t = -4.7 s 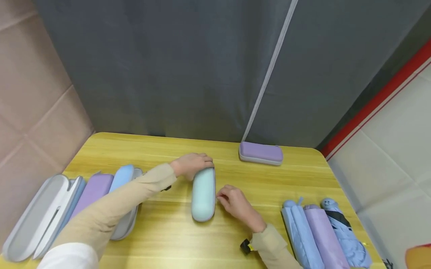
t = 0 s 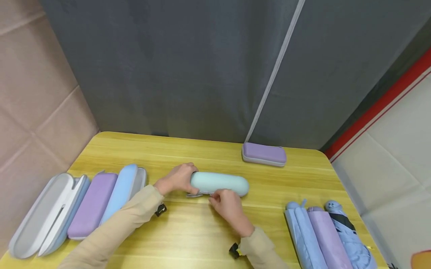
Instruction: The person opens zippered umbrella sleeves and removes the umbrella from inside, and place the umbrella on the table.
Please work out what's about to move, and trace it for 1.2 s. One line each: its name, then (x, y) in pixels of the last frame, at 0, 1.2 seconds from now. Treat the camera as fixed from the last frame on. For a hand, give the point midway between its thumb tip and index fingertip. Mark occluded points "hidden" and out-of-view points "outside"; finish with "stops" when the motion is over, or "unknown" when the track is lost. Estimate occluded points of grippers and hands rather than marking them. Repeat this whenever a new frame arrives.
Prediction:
mint green umbrella case: (219, 185) (214, 195)
left hand: (197, 184) (214, 169)
right hand: (212, 199) (222, 210)

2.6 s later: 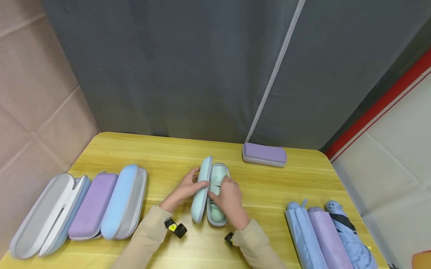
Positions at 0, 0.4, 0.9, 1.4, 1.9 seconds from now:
mint green umbrella case: (207, 191) (208, 192) (210, 192) (208, 192) (182, 191)
mint green folded umbrella: (218, 193) (220, 193) (222, 193) (225, 190) (251, 204)
left hand: (204, 176) (206, 179) (206, 179) (205, 180) (178, 176)
right hand: (217, 189) (221, 185) (221, 184) (228, 182) (253, 195)

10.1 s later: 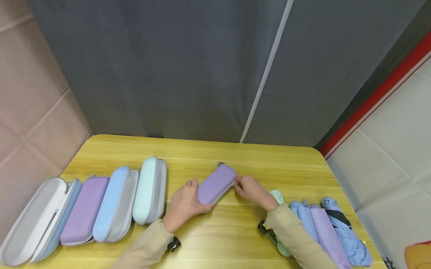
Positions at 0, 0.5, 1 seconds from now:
left hand: (204, 199) (211, 199) (204, 169)
right hand: (236, 189) (227, 195) (226, 193)

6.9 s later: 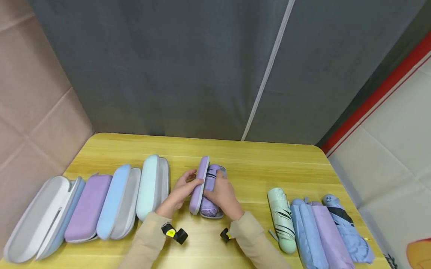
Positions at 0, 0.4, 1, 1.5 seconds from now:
short purple umbrella case: (205, 188) (205, 187) (191, 187) (189, 190)
short purple folded umbrella with black stripes: (211, 191) (214, 190) (239, 199) (252, 207)
left hand: (199, 177) (199, 176) (183, 173) (186, 178)
right hand: (210, 182) (213, 181) (238, 191) (252, 198)

